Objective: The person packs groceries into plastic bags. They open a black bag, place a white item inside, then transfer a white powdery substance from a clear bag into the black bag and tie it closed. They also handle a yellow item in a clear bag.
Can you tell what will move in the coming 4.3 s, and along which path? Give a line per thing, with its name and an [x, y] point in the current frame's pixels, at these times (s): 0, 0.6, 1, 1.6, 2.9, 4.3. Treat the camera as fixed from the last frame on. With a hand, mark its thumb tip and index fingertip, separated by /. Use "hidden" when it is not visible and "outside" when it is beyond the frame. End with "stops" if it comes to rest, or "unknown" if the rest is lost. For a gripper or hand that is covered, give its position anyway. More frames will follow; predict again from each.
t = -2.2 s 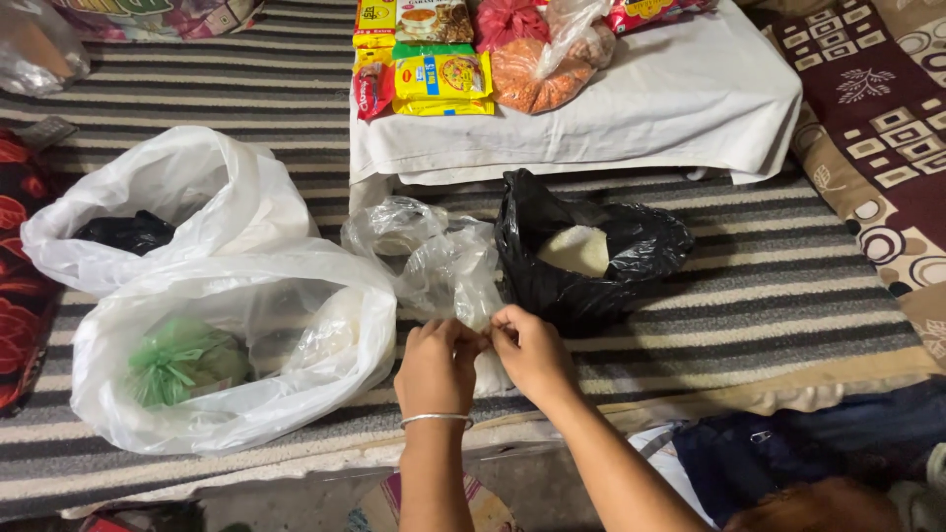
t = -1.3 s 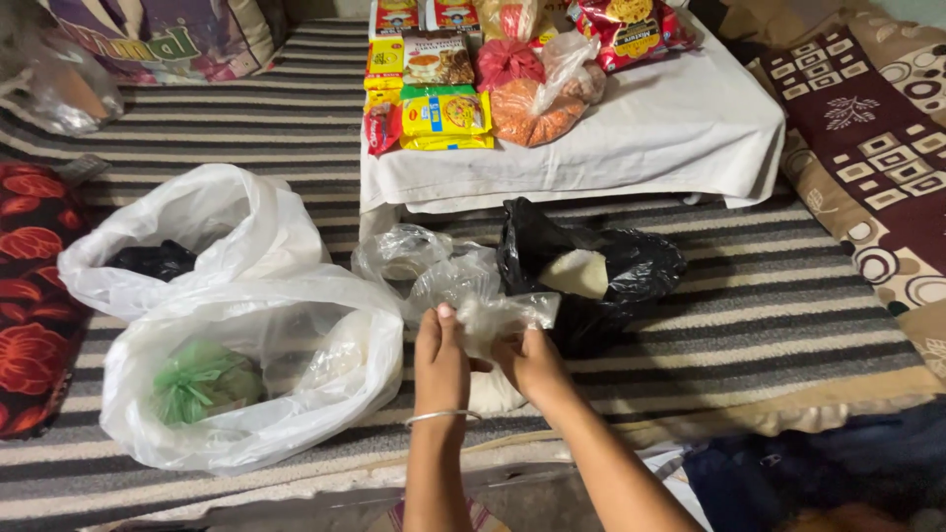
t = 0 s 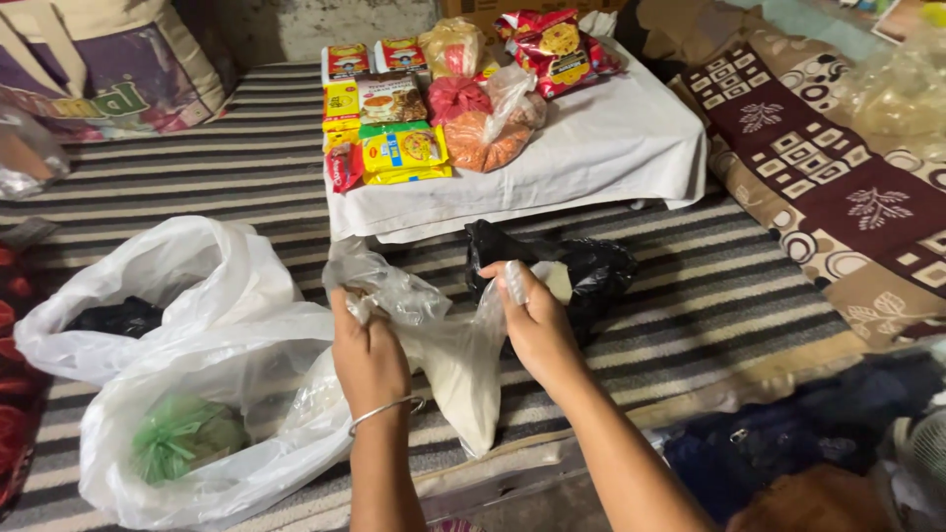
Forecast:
clear plastic bag of white powder: [458, 366] [436, 370] [401, 381] [412, 391] [429, 371] [391, 347]
left hand: [374, 318]/[360, 280] [386, 339]/[393, 298] [325, 308]/[313, 312] [361, 292]/[373, 290] [429, 259]/[447, 268] [394, 231]/[411, 228]
right hand: [499, 282]/[483, 279] [446, 324]/[437, 284] [399, 384]/[409, 340] [452, 364]/[437, 363] [477, 374]/[453, 341] [433, 375]/[421, 372]

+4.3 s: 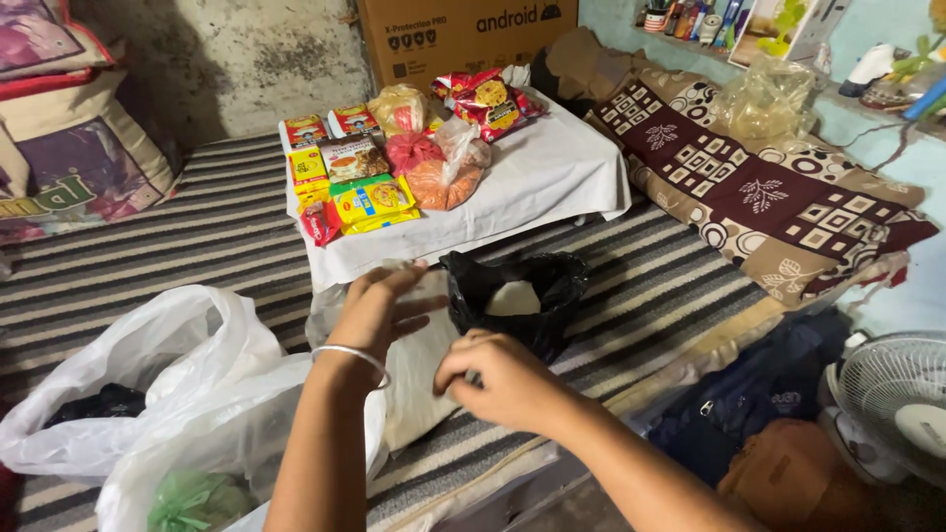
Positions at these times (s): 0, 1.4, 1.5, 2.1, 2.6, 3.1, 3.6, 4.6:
clear plastic bag of white powder: [415, 366] [468, 331] [464, 338] [458, 418] [463, 417] [460, 422] [471, 433] [481, 437]
left hand: [406, 263]/[413, 260] [473, 242]/[477, 255] [467, 259]/[466, 273] [425, 377]/[401, 383] [415, 386]/[412, 364] [412, 422]/[409, 396] [422, 434]/[417, 408] [442, 453]/[439, 434]
right hand: [457, 384]/[446, 384] [499, 404]/[505, 387] [511, 400]/[511, 383] [536, 462]/[526, 424] [530, 418]/[524, 405] [520, 407]/[509, 376] [530, 408]/[534, 408] [538, 410]/[526, 411]

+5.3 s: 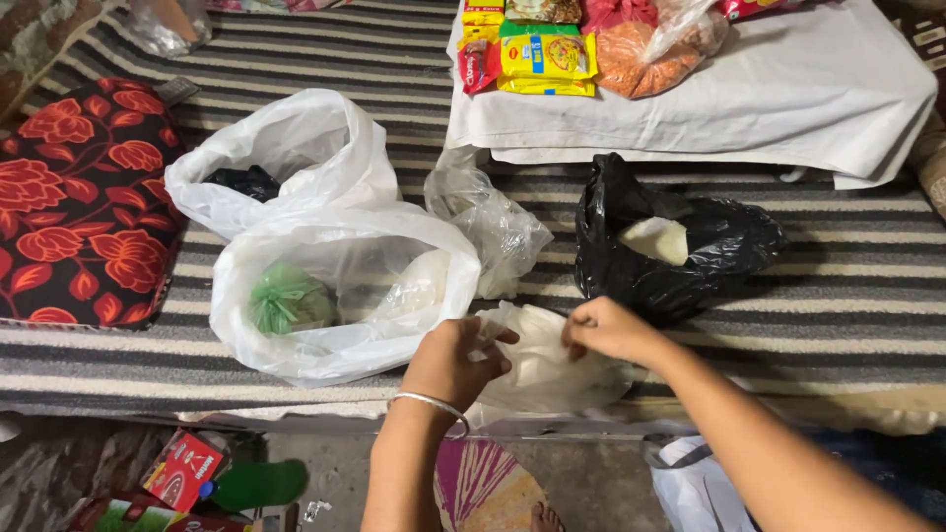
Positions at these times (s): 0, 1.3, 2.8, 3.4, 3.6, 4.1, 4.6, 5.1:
clear plastic bag of white powder: [541, 364] [534, 349] [521, 331] [505, 341] [501, 328] [527, 327] [514, 325] [510, 324]
left hand: [503, 363]/[509, 341] [458, 347]/[446, 308] [442, 344]/[444, 324] [428, 349]/[421, 319] [434, 325]/[432, 287] [429, 312]/[430, 281] [410, 328]/[418, 298] [407, 327]/[407, 297]
right hand: [569, 337]/[565, 341] [579, 304]/[578, 294] [566, 286]/[550, 274] [553, 311]/[552, 310] [555, 322]/[547, 310] [566, 280]/[566, 277] [568, 284]/[540, 267] [568, 273]/[567, 272]

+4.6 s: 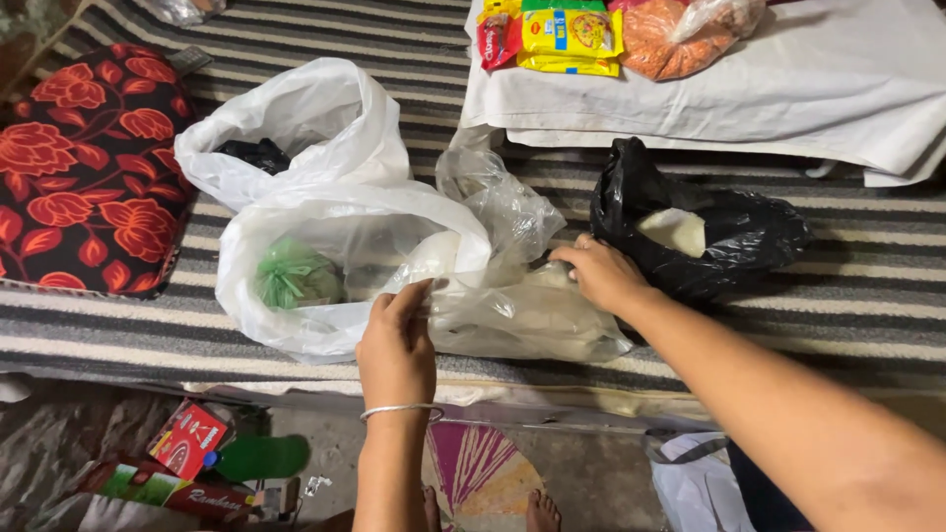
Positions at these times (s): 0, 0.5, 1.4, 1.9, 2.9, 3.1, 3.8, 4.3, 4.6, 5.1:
left hand: [418, 313]/[427, 282] [415, 311]/[416, 281] [410, 324]/[435, 316] [411, 324]/[429, 307] [423, 321]/[445, 306] [421, 319]/[433, 301] [424, 323]/[438, 307] [426, 323]/[440, 305] [425, 329]/[443, 309] [431, 323]/[435, 291]
right hand: [580, 275]/[552, 256] [581, 264]/[580, 262] [586, 268]/[581, 258] [615, 330]/[622, 326] [570, 286]/[558, 260] [548, 274]/[554, 270] [559, 292]/[562, 278] [578, 279]/[564, 274] [594, 327]/[571, 311] [575, 298]/[566, 292]

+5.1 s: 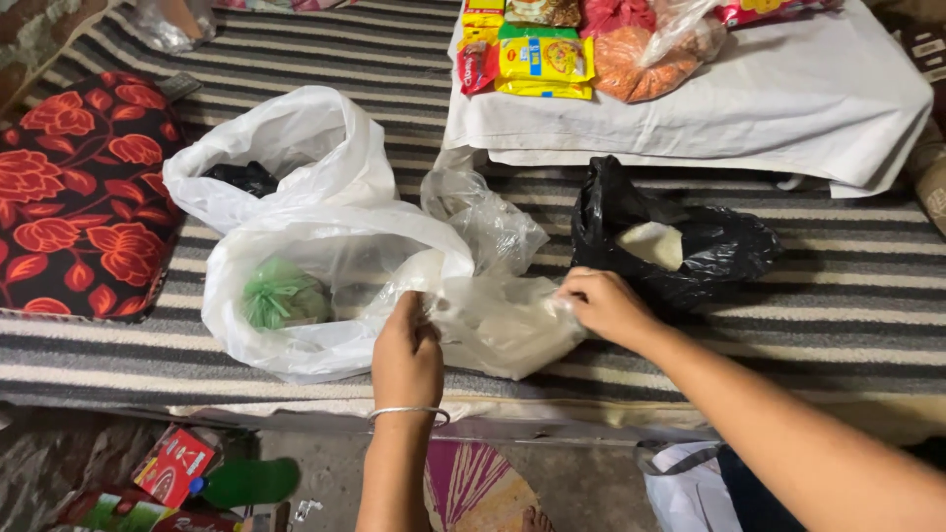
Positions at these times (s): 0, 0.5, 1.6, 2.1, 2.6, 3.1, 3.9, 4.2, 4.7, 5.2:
clear plastic bag of white powder: [510, 321] [532, 298] [798, 155] [824, 169] [848, 158] [826, 169] [755, 210] [754, 218] [745, 217] [730, 188]
left hand: [424, 329]/[427, 298] [448, 295]/[437, 279] [767, 53]/[758, 74] [814, 75]/[794, 101] [806, 71]/[789, 94] [754, 101]/[739, 126] [677, 185]/[658, 198] [669, 206]/[651, 207] [658, 212]/[636, 218] [624, 185]/[618, 189]
right hand: [565, 304]/[556, 299] [608, 273]/[604, 282] [892, 137]/[878, 148] [902, 151]/[892, 156] [924, 134]/[913, 142] [912, 145]/[906, 153] [851, 172]/[857, 184] [837, 184]/[844, 193] [830, 186]/[832, 189] [819, 157]/[821, 154]

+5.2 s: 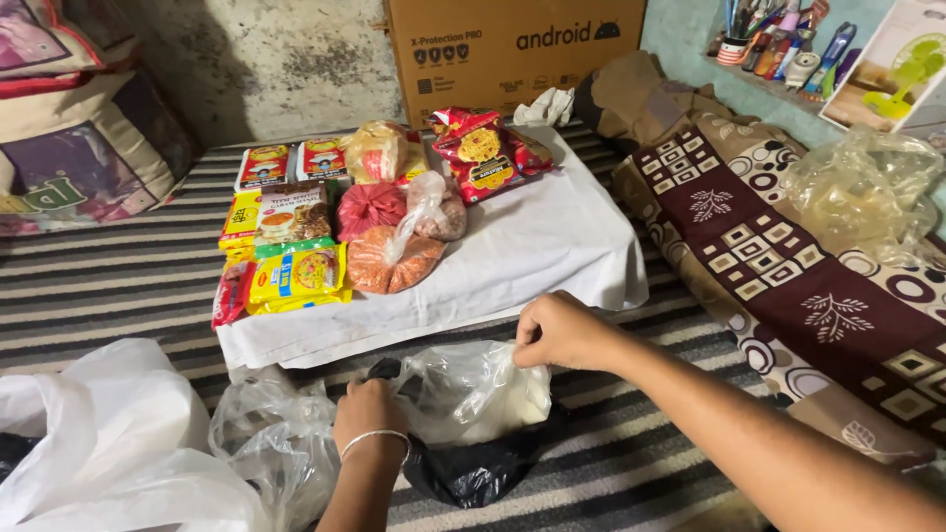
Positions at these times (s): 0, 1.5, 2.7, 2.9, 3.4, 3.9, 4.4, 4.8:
clear plastic bag of white powder: [473, 390] [441, 397] [439, 365] [440, 378] [440, 395] [468, 374] [494, 344] [451, 365]
left hand: [383, 398]/[383, 399] [374, 431]/[377, 421] [392, 418]/[383, 421] [399, 426]/[386, 428] [403, 437]/[391, 436] [409, 409]/[390, 397] [481, 349]/[445, 325] [460, 366]/[434, 335]
right hand: [522, 362]/[528, 353] [431, 338]/[440, 332] [458, 296]/[435, 263] [436, 315]/[409, 273] [450, 332]/[409, 321] [502, 293]/[506, 282] [542, 313]/[530, 315] [478, 342]/[459, 355]

